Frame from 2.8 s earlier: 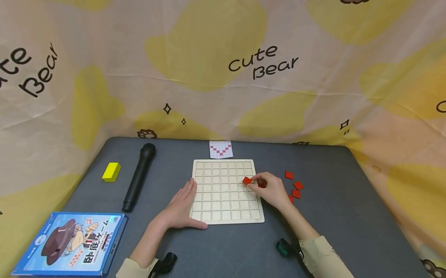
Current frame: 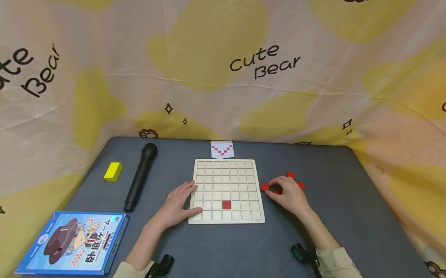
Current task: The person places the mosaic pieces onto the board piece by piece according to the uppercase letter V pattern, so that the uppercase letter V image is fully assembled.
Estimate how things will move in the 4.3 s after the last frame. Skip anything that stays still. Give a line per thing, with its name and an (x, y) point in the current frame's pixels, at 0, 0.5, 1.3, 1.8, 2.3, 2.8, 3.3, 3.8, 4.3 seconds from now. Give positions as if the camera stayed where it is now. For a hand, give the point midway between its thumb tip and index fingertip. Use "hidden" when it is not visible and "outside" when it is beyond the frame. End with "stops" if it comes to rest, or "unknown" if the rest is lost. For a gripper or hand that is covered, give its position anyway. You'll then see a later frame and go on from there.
red square mosaic tile: (265, 188) (241, 189) (217, 195) stops
red square mosaic tile: (279, 191) (279, 191) (279, 191) (279, 191) (279, 192) (279, 193) (277, 192) (269, 190) (244, 189)
right hand: (265, 190) (241, 191) (217, 196) (229, 194) (258, 192) (277, 194) (276, 193) (267, 191) (242, 190)

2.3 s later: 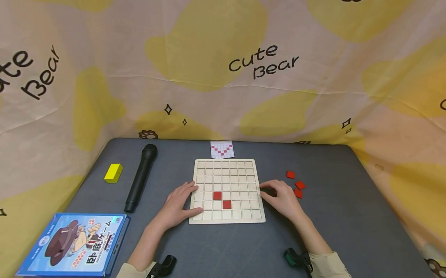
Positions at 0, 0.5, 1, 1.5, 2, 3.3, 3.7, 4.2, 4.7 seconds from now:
red square mosaic tile: (279, 191) (279, 192) (277, 191) (269, 189) (244, 188) (208, 188) stops
right hand: (258, 191) (277, 193) (276, 193) (267, 190) (242, 190) (206, 188) (207, 187) (220, 184) (256, 178)

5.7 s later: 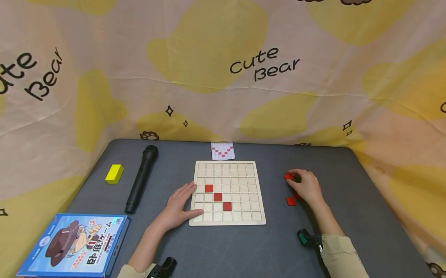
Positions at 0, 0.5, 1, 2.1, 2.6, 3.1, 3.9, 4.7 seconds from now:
red square mosaic tile: (289, 177) (283, 177) (262, 176) (211, 181) (201, 181) stops
right hand: (287, 177) (282, 177) (260, 177) (209, 182) (199, 183) (199, 182) (229, 181) (269, 193)

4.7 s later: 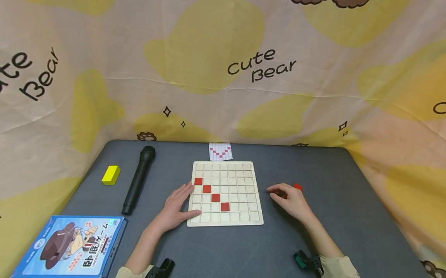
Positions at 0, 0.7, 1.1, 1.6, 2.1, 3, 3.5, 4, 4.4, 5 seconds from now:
red square mosaic tile: (287, 201) (287, 201) (284, 200) (271, 197) (250, 196) (234, 197) stops
right hand: (267, 193) (284, 203) (281, 200) (268, 197) (247, 196) (231, 197) (240, 195) (267, 195) (288, 196) (291, 198)

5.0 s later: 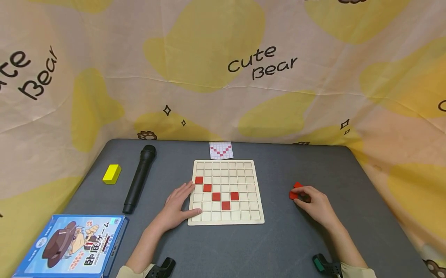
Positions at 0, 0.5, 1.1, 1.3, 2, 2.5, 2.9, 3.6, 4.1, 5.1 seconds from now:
red square mosaic tile: (293, 195) (290, 194) (271, 190) (261, 188) (243, 187) stops
red square mosaic tile: (298, 185) (298, 185) (298, 185) (298, 185) (298, 185) (298, 185) (298, 185) (298, 186) (297, 185) (257, 180)
right hand: (292, 197) (289, 195) (269, 191) (259, 190) (241, 187) (242, 187) (267, 182) (295, 186) (295, 185) (256, 180)

